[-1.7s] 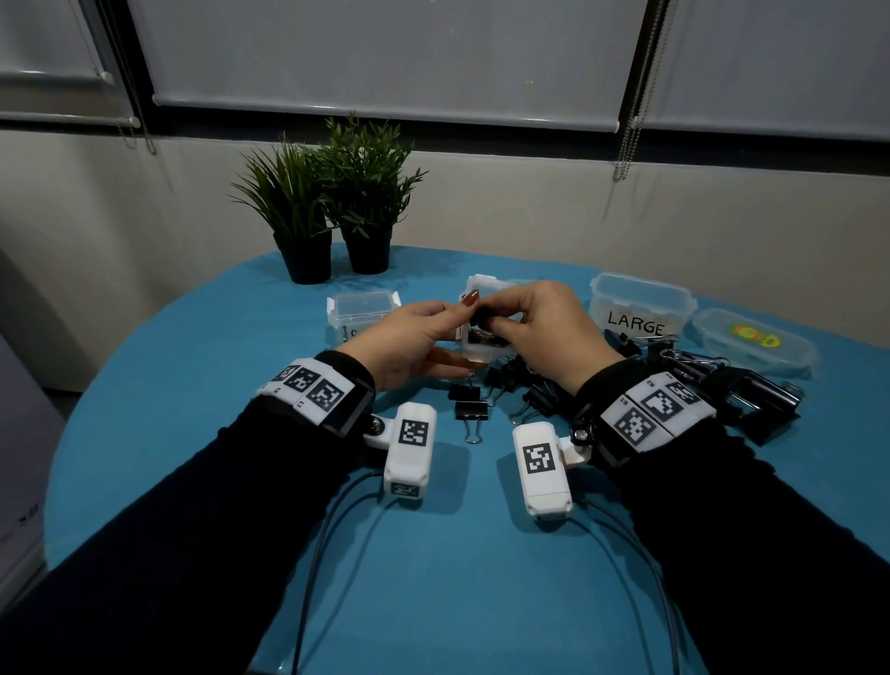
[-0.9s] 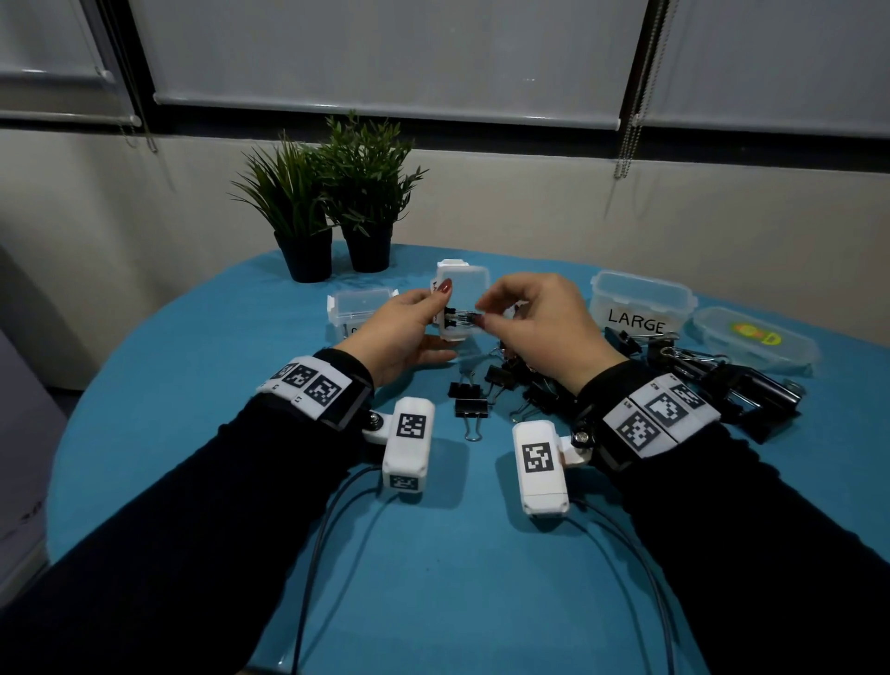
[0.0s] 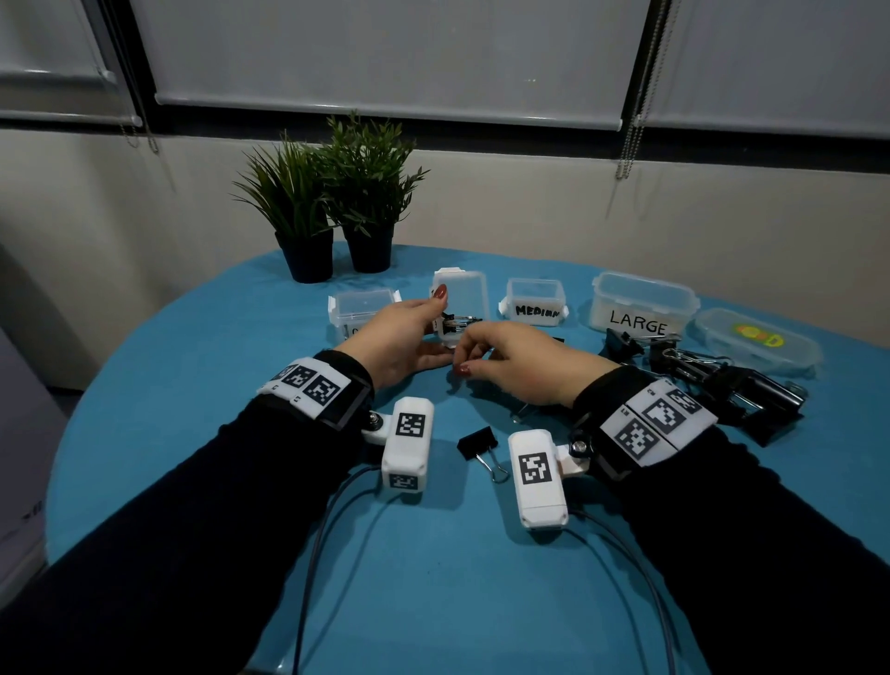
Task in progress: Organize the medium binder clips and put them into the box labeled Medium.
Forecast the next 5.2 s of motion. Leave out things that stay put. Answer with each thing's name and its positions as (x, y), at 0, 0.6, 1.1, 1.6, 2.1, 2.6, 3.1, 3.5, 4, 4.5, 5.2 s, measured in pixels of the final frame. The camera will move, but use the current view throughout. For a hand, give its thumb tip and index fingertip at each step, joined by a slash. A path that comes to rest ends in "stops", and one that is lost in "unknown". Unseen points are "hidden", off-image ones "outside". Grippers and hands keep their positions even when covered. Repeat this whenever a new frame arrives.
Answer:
clear plastic box with white latches: (460, 306) (487, 327) (486, 320) (478, 314) (471, 310) (470, 310) (471, 309) (470, 312) (494, 333) (474, 332) (458, 314)
black binder clip: (460, 373) (494, 307) (490, 319) (482, 324) hidden hidden hidden hidden hidden hidden hidden
black binder clip: (478, 444) (478, 444) (478, 444) (478, 444) (474, 446) (465, 407) (460, 413) (471, 334) (493, 333) (472, 338) hidden
left hand: (446, 297)/(455, 309) (475, 302)/(478, 320) (478, 292)/(471, 322) (470, 298)/(473, 317) (464, 293)/(466, 311) (460, 295)/(467, 313) (458, 296)/(466, 310) (460, 295)/(465, 313) (485, 310)/(490, 332) (468, 311)/(476, 324) (452, 303)/(453, 314)
right hand: (458, 364)/(458, 368) (498, 312)/(502, 283) (499, 312)/(485, 305) (509, 313)/(476, 294) (473, 456)/(476, 419) (455, 425)/(459, 399) (460, 436)/(464, 402) (478, 354)/(480, 335) (493, 319)/(480, 307) (505, 334)/(476, 316) (488, 382)/(510, 365)

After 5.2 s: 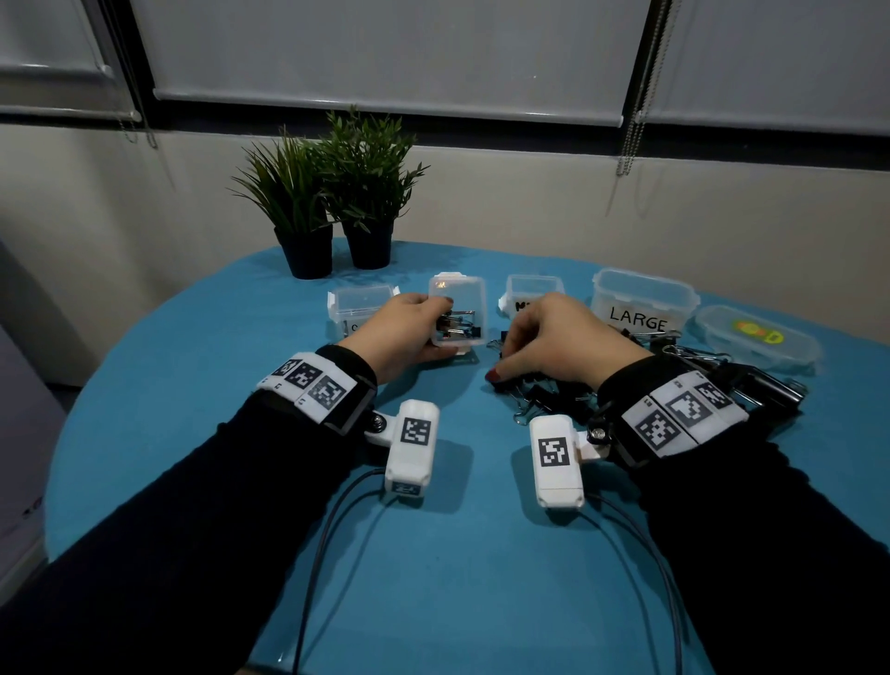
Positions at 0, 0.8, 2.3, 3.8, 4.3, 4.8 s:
clear plastic box with white latches: (458, 310) (464, 310) (478, 316) (489, 327) stops
black binder clip: (502, 380) (497, 308) hidden (501, 318) (491, 316) (485, 326)
left hand: (452, 299)/(453, 310) (457, 287)/(462, 310) (467, 290)/(473, 310) (471, 288)/(483, 322) stops
right hand: (488, 378)/(509, 361) (503, 293)/(494, 289) (536, 292)/(508, 282) (499, 310)/(517, 306) (511, 306)/(495, 305) (502, 320)/(479, 305)

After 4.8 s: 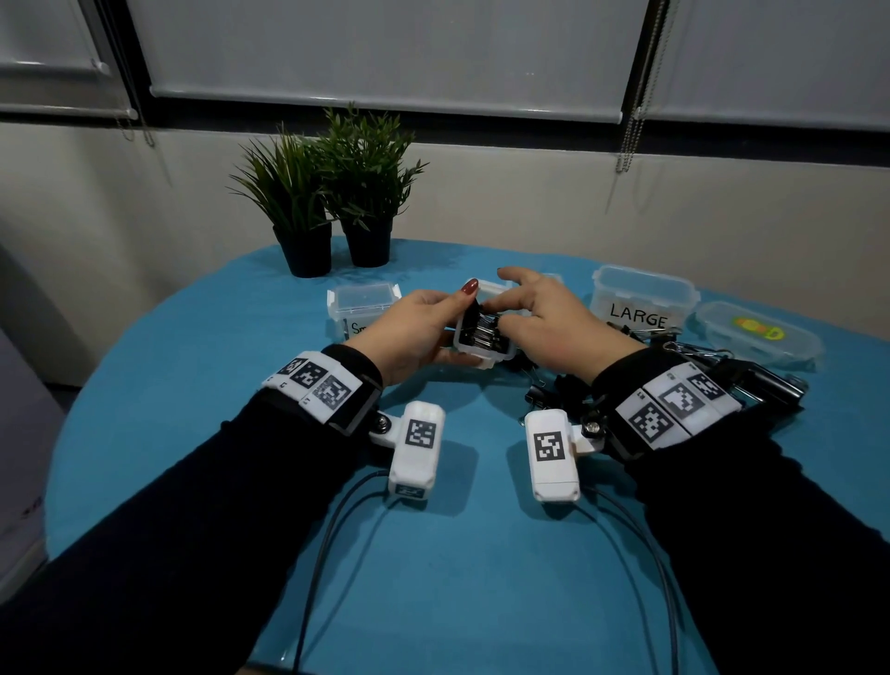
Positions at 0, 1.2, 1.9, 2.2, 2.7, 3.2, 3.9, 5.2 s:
clear plastic box with white latches: (485, 323) (476, 316) (490, 327) (491, 332) (487, 323) (489, 327) (474, 328) (452, 320)
black binder clip: hidden (530, 310) (503, 305) (494, 319) (487, 314) (489, 317) hidden hidden
left hand: (474, 285)/(488, 315) (458, 286)/(470, 311) (477, 284)/(486, 315) (481, 289)/(488, 318) (472, 282)/(485, 310) (480, 284)/(485, 316) (452, 293)/(464, 307) (430, 319)/(455, 305)
right hand: (502, 317)/(480, 303) (521, 317)/(520, 316) (505, 304)/(515, 302) (502, 313)/(503, 308) (515, 306)/(485, 298) (519, 316)/(487, 302) (542, 297)/(532, 287) (564, 319)/(540, 283)

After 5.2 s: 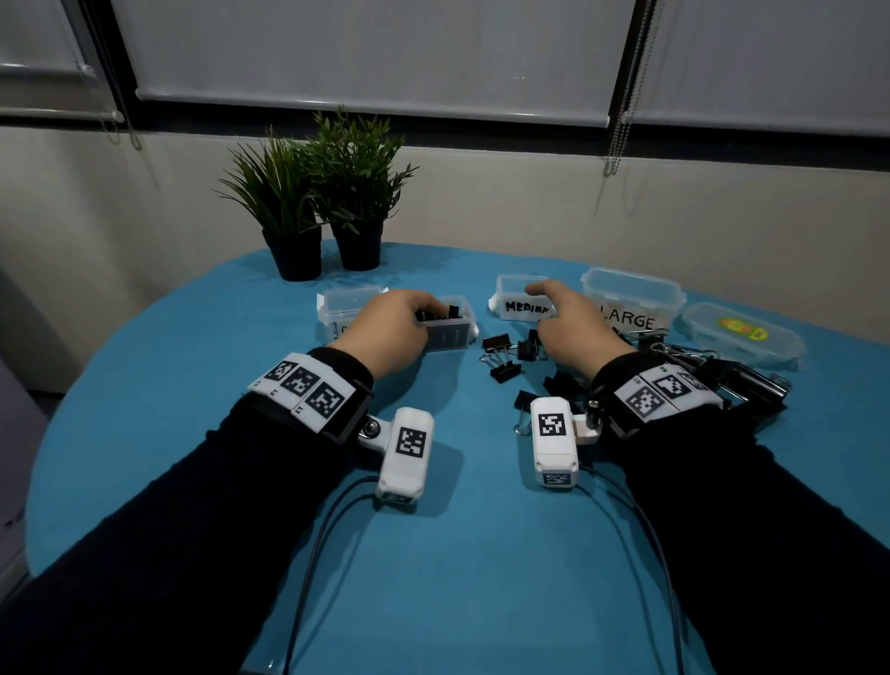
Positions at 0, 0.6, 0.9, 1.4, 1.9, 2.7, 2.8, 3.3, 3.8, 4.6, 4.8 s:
clear plastic box labeled Medium: (523, 298) (525, 299) (513, 272) (458, 287) (461, 292) (466, 295) (469, 298) (457, 291) (460, 297) stops
black binder clip: (505, 372) (505, 372) (505, 372) (505, 372) (506, 371) (484, 307) (480, 320) (477, 311) (478, 318) stops
left hand: (419, 323)/(445, 309) (430, 326)/(438, 317) (440, 322)/(427, 285) (460, 319)/(438, 278) (455, 331)/(440, 279) (472, 335)/(453, 279) (474, 339)/(456, 280) (454, 325)/(438, 271) (460, 331)/(442, 278) (464, 335)/(445, 277) (466, 336)/(445, 278)
right hand: (553, 321)/(529, 286) (556, 311)/(538, 302) (537, 282)/(525, 272) (502, 306)/(513, 286) (494, 378)/(513, 363) (485, 310)/(482, 301) (492, 317)/(480, 315) (542, 301)/(524, 296) (517, 357)/(526, 347) (528, 362)/(541, 355) (526, 367)/(537, 357)

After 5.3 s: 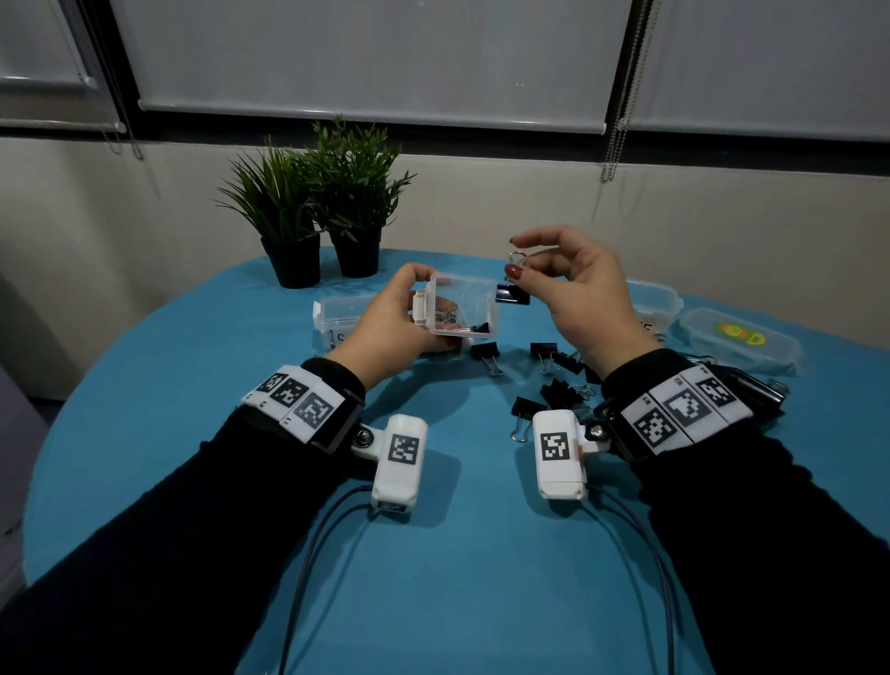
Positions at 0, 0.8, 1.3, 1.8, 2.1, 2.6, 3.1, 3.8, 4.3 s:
clear plastic box labeled Medium: (459, 306) (468, 312) (459, 310) (457, 299) (445, 283) (450, 279) (445, 299) (448, 307) (455, 315)
black binder clip: (512, 292) (469, 330) (453, 329) (440, 315) (433, 307) (432, 305) hidden hidden hidden
black binder clip: (484, 351) (484, 351) (484, 351) (484, 351) (484, 351) (494, 360) (494, 301) (496, 287) (464, 298)
left hand: (460, 344)/(443, 287) (468, 352)/(460, 293) (463, 348)/(447, 289) (459, 338)/(441, 284) (450, 323)/(422, 269) (457, 322)/(426, 266) (426, 297)/(422, 272) (427, 303)/(425, 279) (440, 305)/(441, 290)
right hand: (512, 270)/(515, 246) (485, 315)/(454, 315) (500, 328)/(442, 315) (476, 310)/(447, 285) (521, 311)/(513, 296) (481, 379)/(488, 358) (490, 313)/(472, 274) (492, 280)/(477, 267) (466, 293)/(458, 277)

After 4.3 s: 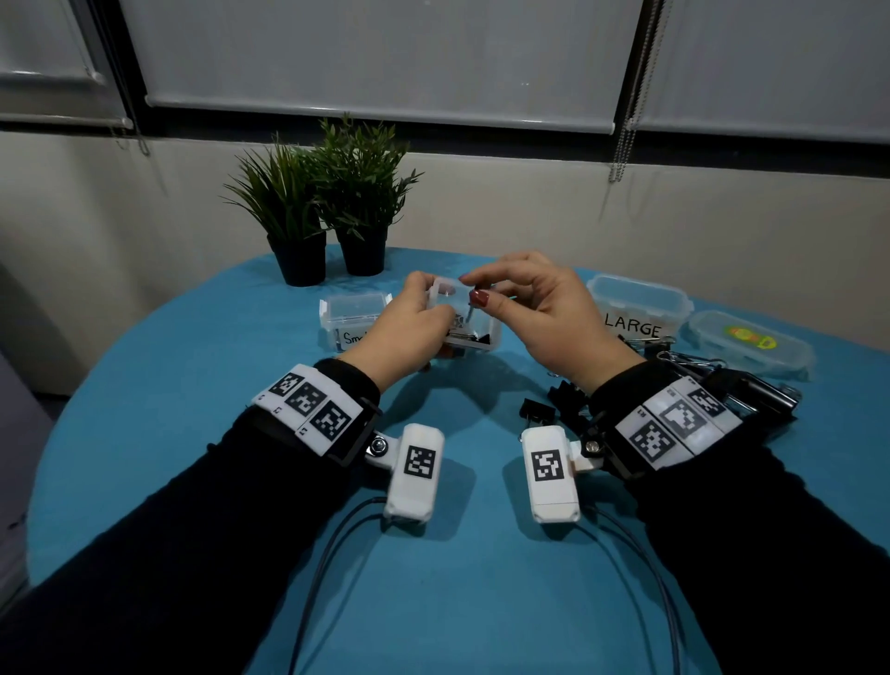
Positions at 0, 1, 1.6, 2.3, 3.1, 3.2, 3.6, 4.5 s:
clear plastic box labeled Medium: (463, 315) (467, 309) (468, 314) (462, 310) (485, 310) (490, 309) (505, 315) (538, 320)
black binder clip: (477, 298) (479, 319) (482, 331) (479, 327) (504, 325) (511, 324) (525, 328) hidden
black binder clip: (534, 412) (534, 412) (534, 412) (534, 412) (539, 405) (541, 406) (542, 400) (535, 309)
left hand: (448, 305)/(449, 289) (453, 308)/(455, 287) (455, 310)/(456, 290) (447, 306)/(448, 286) (476, 329)/(468, 295) (481, 328)/(474, 295) (493, 332)/(490, 296) (532, 358)/(533, 301)
right hand: (476, 293)/(467, 276) (497, 311)/(469, 296) (506, 322)/(472, 315) (511, 357)/(526, 347) (537, 430)/(537, 396) (550, 424)/(534, 397) (547, 416)/(542, 387) (532, 314)/(539, 306)

